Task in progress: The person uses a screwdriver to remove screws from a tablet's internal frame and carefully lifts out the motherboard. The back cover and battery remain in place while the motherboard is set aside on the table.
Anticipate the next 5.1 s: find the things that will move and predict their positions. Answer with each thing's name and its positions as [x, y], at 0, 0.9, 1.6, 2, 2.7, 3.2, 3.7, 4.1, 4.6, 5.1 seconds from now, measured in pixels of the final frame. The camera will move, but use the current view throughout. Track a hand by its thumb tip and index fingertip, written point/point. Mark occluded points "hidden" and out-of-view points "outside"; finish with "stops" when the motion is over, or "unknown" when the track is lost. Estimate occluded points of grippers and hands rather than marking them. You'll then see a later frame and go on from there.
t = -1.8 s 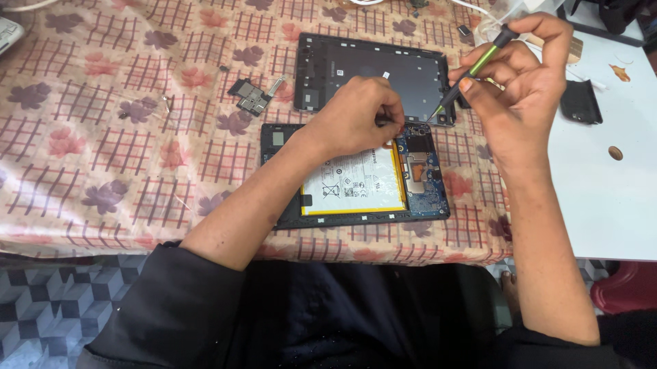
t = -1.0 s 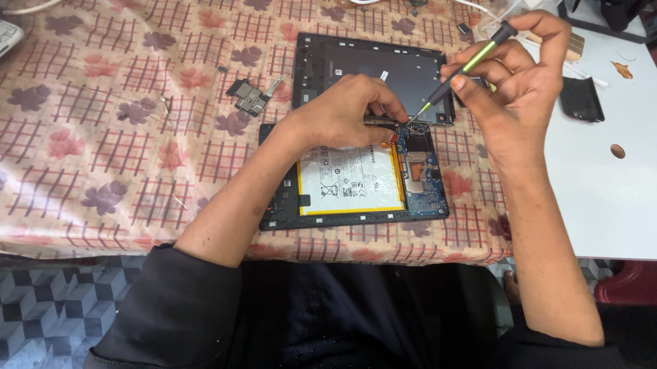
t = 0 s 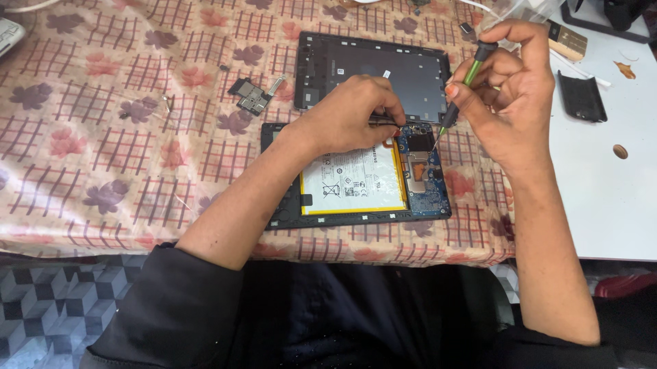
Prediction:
green and black screwdriver: [465, 87] [446, 98] [468, 89] [479, 88] [455, 98] [457, 106] [453, 103] [453, 105] [449, 99] [453, 104]
opened tablet with white battery: [355, 174] [355, 174] [355, 174] [356, 174] [342, 178] stops
left hand: [395, 134]/[396, 123] [372, 116]/[375, 115] [401, 147]/[398, 128] [398, 195]/[408, 148] [391, 144]/[390, 137] [396, 148]/[391, 140] [396, 153]/[399, 144] [408, 160]/[409, 150] [407, 162]/[410, 149] [412, 158]/[413, 150]
right hand: [446, 83]/[487, 45] [437, 105]/[439, 70] [461, 74]/[465, 55] [477, 69]/[491, 38] [452, 83]/[486, 61] [448, 94]/[490, 66] [450, 107]/[486, 56] [439, 117]/[482, 58] [437, 119]/[476, 56] [438, 125]/[480, 63]

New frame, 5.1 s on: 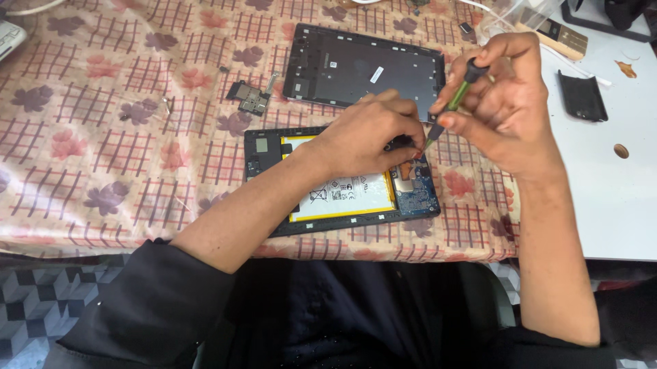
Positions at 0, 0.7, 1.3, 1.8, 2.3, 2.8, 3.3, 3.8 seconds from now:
green and black screwdriver: [453, 106] [452, 102] [464, 101] [459, 110] [452, 119] [459, 126] [455, 130] [454, 124]
left hand: [413, 159]/[414, 151] [416, 161]/[410, 152] [389, 87]/[388, 77] [377, 71]/[378, 65] [387, 88]/[393, 80] [408, 132]/[410, 125] [413, 159]/[416, 151] [409, 178]/[414, 171]
right hand: [438, 127]/[480, 65] [448, 113]/[488, 61] [462, 111]/[512, 47] [451, 123]/[493, 70] [447, 131]/[485, 82] [454, 131]/[490, 87] [455, 136]/[484, 89] [453, 137]/[485, 88]

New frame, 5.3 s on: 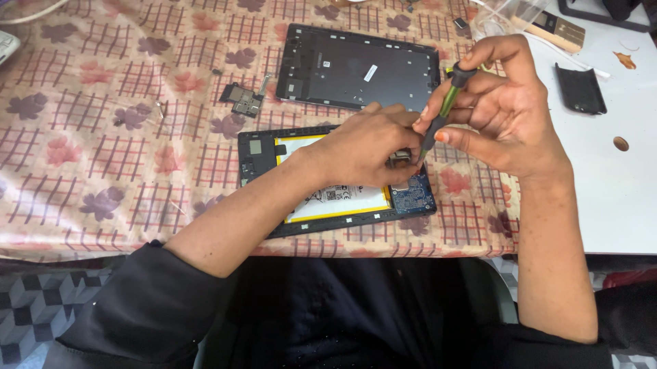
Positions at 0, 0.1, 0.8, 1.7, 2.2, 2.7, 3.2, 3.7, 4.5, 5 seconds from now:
green and black screwdriver: [442, 113] [447, 109] [426, 132] [425, 144] [431, 141] [432, 149] [428, 147] [427, 145] [430, 147] [440, 140]
left hand: [410, 180]/[408, 166] [409, 178]/[409, 165] [373, 70]/[370, 64] [380, 86]/[384, 76] [384, 99]/[387, 92] [394, 170]/[397, 155] [391, 177]/[397, 165] [391, 177]/[395, 167] [393, 178]/[399, 166] [385, 197]/[396, 187]
right hand: [439, 129]/[472, 69] [443, 124]/[480, 58] [423, 150]/[450, 82] [412, 164]/[449, 99] [415, 163]/[464, 105] [431, 169]/[463, 112] [429, 164]/[461, 106] [422, 172]/[456, 107] [428, 166]/[453, 104] [437, 154]/[477, 96]

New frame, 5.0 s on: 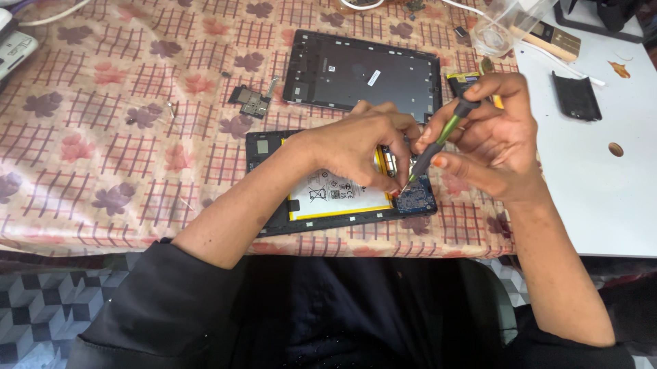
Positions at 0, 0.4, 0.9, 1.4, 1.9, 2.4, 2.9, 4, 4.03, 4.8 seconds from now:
green and black screwdriver: [439, 141] [460, 127] [493, 126] [465, 166] [464, 166] [475, 166] [463, 161] [467, 166] [464, 167] [471, 162]
left hand: [386, 198]/[398, 188] [390, 203]/[400, 193] [398, 123]/[402, 116] [351, 72]/[354, 44] [359, 82]/[362, 45] [363, 87]/[370, 48] [376, 91]/[390, 56] [378, 91]/[394, 60] [379, 91]/[395, 60] [422, 218]/[429, 203]
right hand: [437, 155]/[475, 100] [452, 140]/[501, 77] [473, 137]/[533, 70] [458, 185]/[489, 124] [455, 187]/[484, 128] [483, 178]/[509, 135] [472, 177]/[496, 124] [472, 182]/[489, 132] [472, 182]/[490, 133] [482, 170]/[505, 126]

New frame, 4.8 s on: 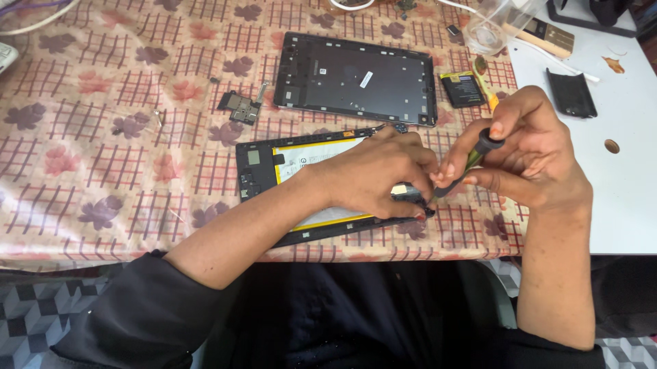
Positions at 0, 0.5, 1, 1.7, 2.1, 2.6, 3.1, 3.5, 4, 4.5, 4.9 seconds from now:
green and black screwdriver: [463, 167] [489, 132] [512, 107] [526, 80] [445, 103] [417, 133] [416, 140] [410, 143] [418, 147] stops
left hand: [416, 224]/[422, 208] [416, 210]/[418, 198] [415, 222]/[419, 214] [371, 80]/[371, 71] [377, 132]/[374, 116] [363, 137]/[366, 126] [363, 142]/[366, 131] [363, 152]/[369, 135] [379, 178]/[382, 169] [384, 176]/[384, 169] [384, 175]/[381, 166]
right hand: [474, 174]/[496, 131] [485, 140]/[539, 85] [504, 117]/[576, 54] [541, 74]/[605, 33] [449, 106]/[450, 78] [402, 142]/[402, 125] [400, 148]/[401, 132] [404, 151]/[404, 134] stops

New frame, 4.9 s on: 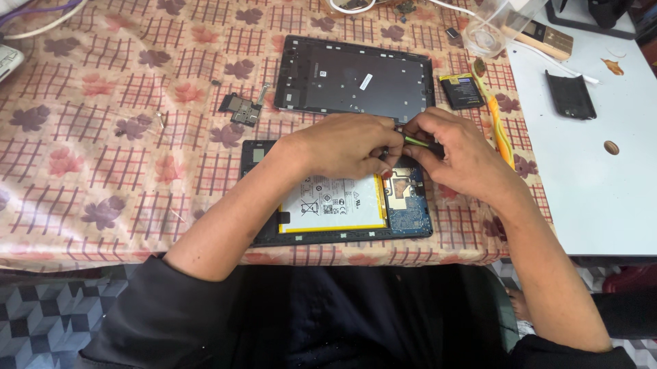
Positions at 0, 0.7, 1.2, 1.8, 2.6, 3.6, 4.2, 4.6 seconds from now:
left hand: [384, 175]/[382, 166] [382, 184]/[387, 178] [381, 176]/[381, 177] [381, 181]/[384, 172] [375, 191]/[377, 175] [376, 193]/[377, 175] [379, 187]/[376, 164] [377, 151]/[378, 141]
right hand: [409, 153]/[408, 135] [418, 154]/[410, 134] [418, 153]/[408, 135] [419, 153]/[408, 133] [410, 158]/[408, 142] [409, 155]/[404, 139] [409, 147]/[409, 118] [402, 156]/[401, 118]

